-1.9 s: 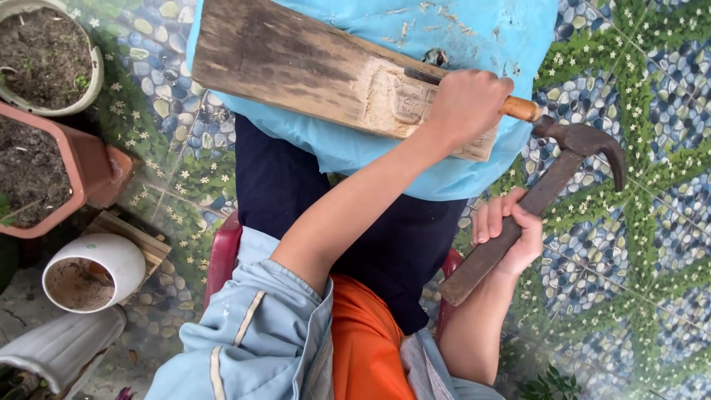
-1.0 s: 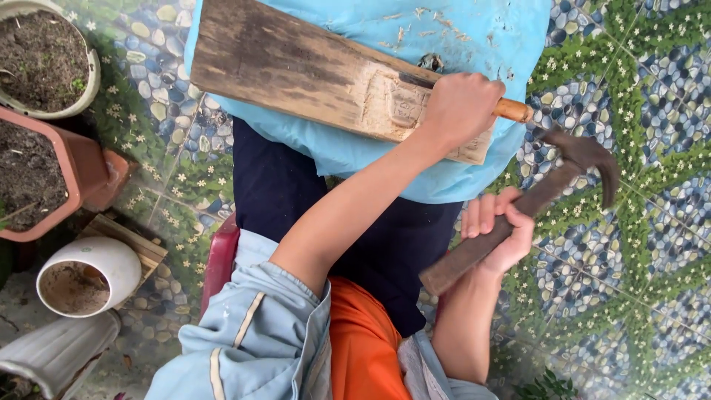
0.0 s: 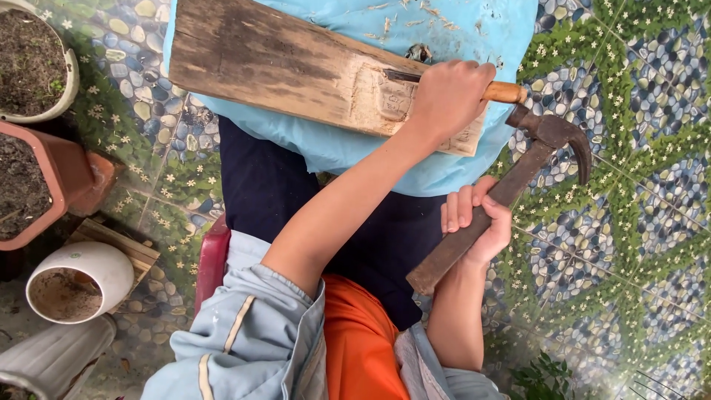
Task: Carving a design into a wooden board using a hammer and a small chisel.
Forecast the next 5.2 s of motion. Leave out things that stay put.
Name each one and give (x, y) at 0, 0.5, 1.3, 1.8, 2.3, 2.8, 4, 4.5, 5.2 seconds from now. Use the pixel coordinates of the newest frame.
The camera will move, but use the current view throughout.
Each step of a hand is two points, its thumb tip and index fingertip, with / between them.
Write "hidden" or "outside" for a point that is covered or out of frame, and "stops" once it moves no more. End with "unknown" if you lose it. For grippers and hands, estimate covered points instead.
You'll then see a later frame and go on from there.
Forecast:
rusty claw hammer: (511, 187) (541, 193) (523, 208) (520, 206) (522, 205) (519, 201) (532, 199) (528, 201) (526, 205)
small wooden-handled chisel: (455, 84) (441, 32) (356, 45) (362, 47) (353, 38) (361, 32) (384, 37) (379, 27) (469, 101)
left hand: (465, 87)/(470, 96) (458, 39)/(445, 32) (357, 61)/(371, 74) (357, 57)/(370, 74) (347, 47)/(354, 63) (347, 53)/(360, 74) (426, 64)/(402, 80) (400, 51)/(393, 48) (503, 124)/(472, 118)
right hand: (484, 201)/(476, 208) (527, 198)/(509, 205) (518, 208)/(504, 211) (513, 206)/(500, 210) (518, 207)/(502, 211) (511, 202)/(496, 208) (526, 201)/(508, 207) stops

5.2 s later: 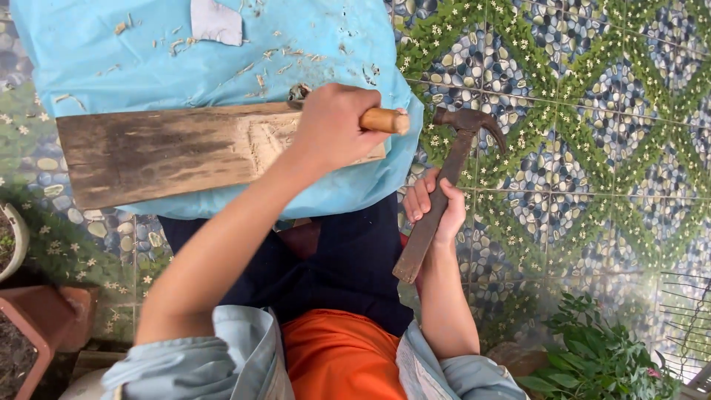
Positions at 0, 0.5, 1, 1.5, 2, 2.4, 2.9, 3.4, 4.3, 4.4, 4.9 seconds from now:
rusty claw hammer: (448, 180) (451, 183) (457, 184) (457, 185) (467, 195) (459, 200) (458, 189) (456, 186) (440, 162) (436, 165) (454, 161)
small wooden-handled chisel: (353, 116) (354, 128) (359, 128) (352, 128) (353, 124) (362, 129) (371, 123) (361, 119) (359, 102) (356, 102) (362, 104)
left hand: (391, 123)/(363, 129) (397, 118)/(367, 136) (392, 113)/(369, 132) (385, 121)/(362, 133) (394, 126)/(368, 127) (400, 129)/(377, 122) (416, 132)/(396, 104) (415, 106)/(384, 106) (392, 84)/(373, 101) (388, 79)/(370, 101) (401, 85)/(379, 97)
right hand: (445, 182)/(434, 191) (453, 184)/(438, 193) (453, 187)/(440, 196) (456, 187)/(440, 195) (447, 211)/(437, 215) (448, 222)/(431, 225) (445, 216)/(431, 222) (446, 214)/(431, 219) (419, 183)/(413, 194) (414, 184)/(410, 195) (427, 175)/(425, 187)

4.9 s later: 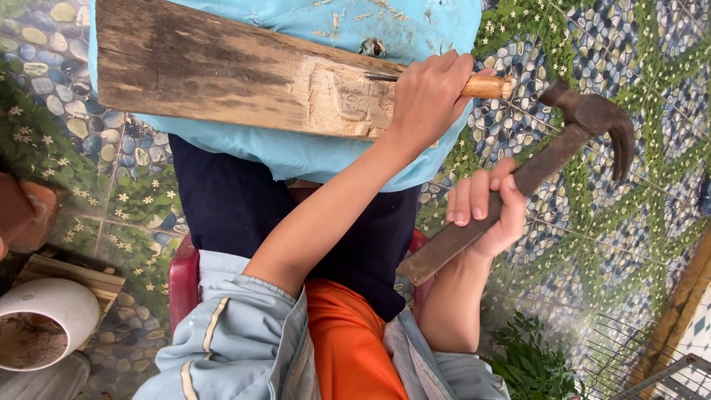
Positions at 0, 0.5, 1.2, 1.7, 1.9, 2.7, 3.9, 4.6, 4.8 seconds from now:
rusty claw hammer: (533, 173) (516, 169) (499, 165) (493, 167) (494, 190) (478, 200) (460, 222) (452, 218) (459, 226)
small wooden-handled chisel: (440, 82) (432, 84) (405, 73) (394, 78) (390, 102) (393, 111) (389, 128) (387, 135) (385, 133)
left hand: (492, 75)/(460, 80) (452, 72)/(451, 84) (423, 71)/(428, 76) (421, 80)/(422, 76) (425, 111)/(416, 114) (415, 128)/(410, 124) (407, 131)/(402, 143) (401, 142)/(404, 148) (396, 140)/(401, 148)
right hand: (498, 179)/(490, 190) (499, 166)/(489, 176) (483, 167)/(475, 175) (474, 177)/(463, 185) (483, 199)/(471, 207) (465, 213)/(458, 220) (444, 242)/(438, 246) stops

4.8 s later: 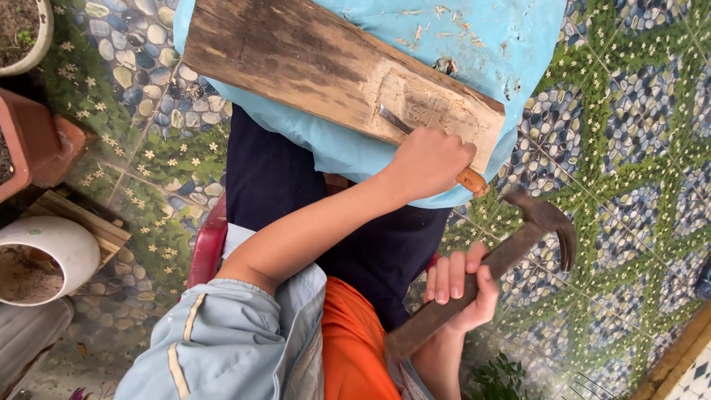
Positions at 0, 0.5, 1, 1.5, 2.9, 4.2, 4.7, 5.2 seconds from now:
rusty claw hammer: (500, 259) (501, 261) (496, 266) (484, 268) (496, 268) (517, 270) (520, 274) (511, 274)
small wooden-handled chisel: (433, 150) (433, 150) (433, 151) (426, 148) (431, 149) (446, 150) (454, 155) (446, 146)
left hand: (441, 159)/(446, 168) (441, 161)/(446, 170) (439, 155)/(443, 169) (442, 162)/(442, 166) (453, 163)/(455, 163) (456, 150)/(462, 163) (471, 156)/(471, 167) (459, 145)/(463, 160)
right hand: (480, 269)/(469, 274) (478, 273)/(471, 278) (473, 275)/(466, 278) (468, 273)/(460, 275) (475, 274)/(467, 274) (484, 276)/(477, 282) (487, 277)/(481, 284) (483, 277)/(475, 282)

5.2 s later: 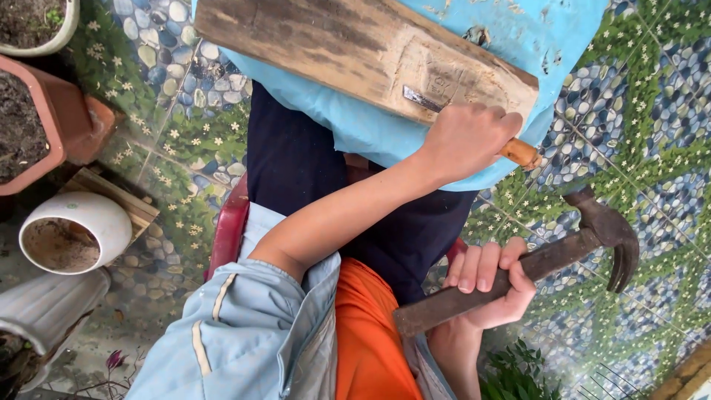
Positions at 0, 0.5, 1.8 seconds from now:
small wooden-handled chisel: (471, 127) (491, 153) (480, 146)
left hand: (486, 125)/(489, 141) (509, 154)/(509, 164) (494, 151)/(494, 160)

